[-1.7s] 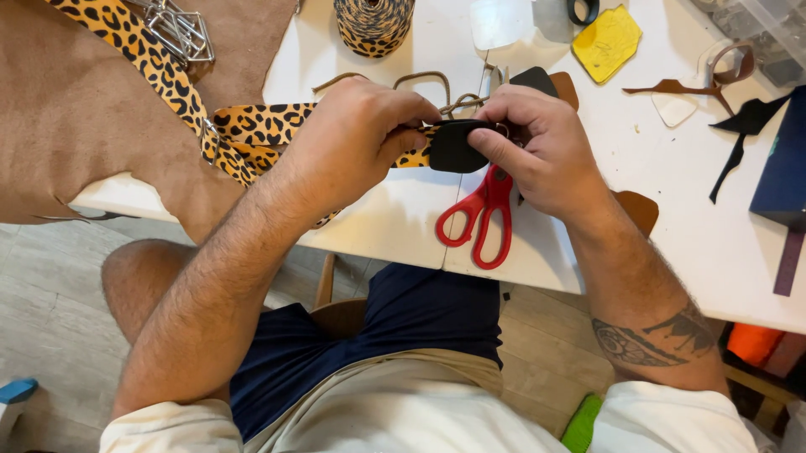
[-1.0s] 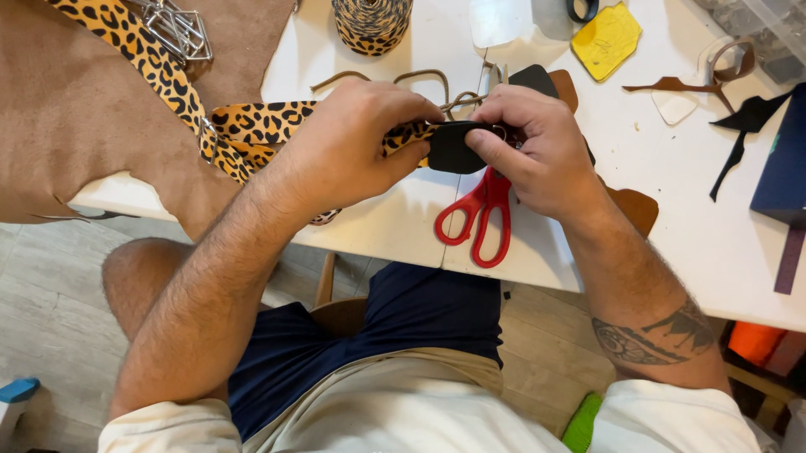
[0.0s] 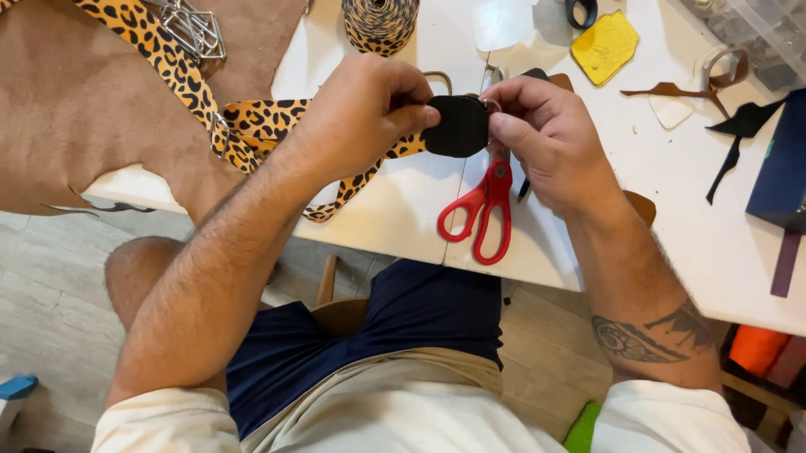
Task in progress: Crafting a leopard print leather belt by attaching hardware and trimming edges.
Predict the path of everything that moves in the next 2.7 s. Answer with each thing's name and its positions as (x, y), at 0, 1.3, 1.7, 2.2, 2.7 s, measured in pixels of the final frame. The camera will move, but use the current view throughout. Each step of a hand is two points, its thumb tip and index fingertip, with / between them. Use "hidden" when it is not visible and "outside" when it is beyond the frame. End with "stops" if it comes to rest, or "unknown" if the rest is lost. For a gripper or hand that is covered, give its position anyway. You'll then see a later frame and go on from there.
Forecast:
leopard print strap: (246, 131) (264, 144) (297, 113) (291, 59) outside
black leather tab with metal clasp: (456, 126) (481, 109) (558, 49) outside outside
left hand: (422, 121)/(419, 114) (444, 122)/(434, 102) (227, 113)/(199, 44) (493, 118)/outside (373, 93)/outside
right hand: (495, 126)/(482, 103) (484, 119)/(477, 93) (550, 60)/(547, 26) outside outside

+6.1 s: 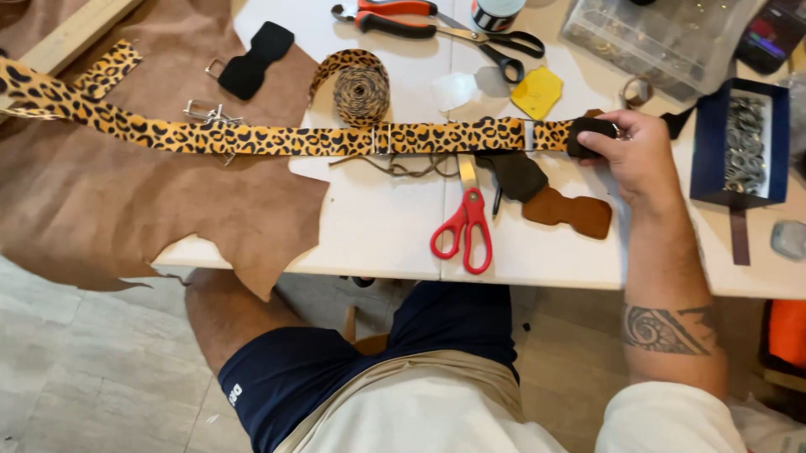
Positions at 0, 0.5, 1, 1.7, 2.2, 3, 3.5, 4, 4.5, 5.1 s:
leopard print strap: (302, 141) (313, 144) (332, 133) (337, 140) (342, 141) (323, 143) (336, 144) (333, 146) stops
black leather tab with metal clasp: (592, 137) (592, 145) (622, 144) (580, 128) (554, 145) (543, 147) (509, 158) (505, 164) (489, 164) (493, 168)
right hand: (587, 141)/(590, 123) (581, 145)/(589, 129) (618, 146)/(621, 128) (579, 132)/(579, 109) (553, 147)/(551, 128) (538, 150)/(539, 129) (498, 173)/(502, 154) (508, 169)/(510, 151) (517, 164)/(520, 152) (506, 174)/(504, 158)

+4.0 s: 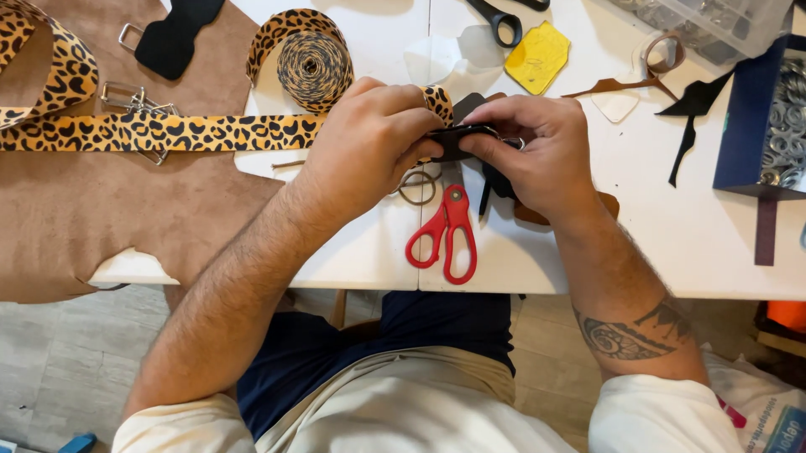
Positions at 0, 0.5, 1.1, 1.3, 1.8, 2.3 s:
black leather tab with metal clasp: (458, 141) (441, 141) (443, 147) stops
left hand: (437, 151)/(437, 128) (418, 143)/(416, 129) (417, 154)/(415, 138) (419, 161)/(421, 139) (423, 161)/(426, 131) (413, 159)/(427, 114)
right hand: (466, 145)/(467, 122) (479, 138)/(481, 122) (461, 153)/(458, 132) (462, 150)/(463, 133) (459, 151)/(464, 138) (459, 151)/(464, 142)

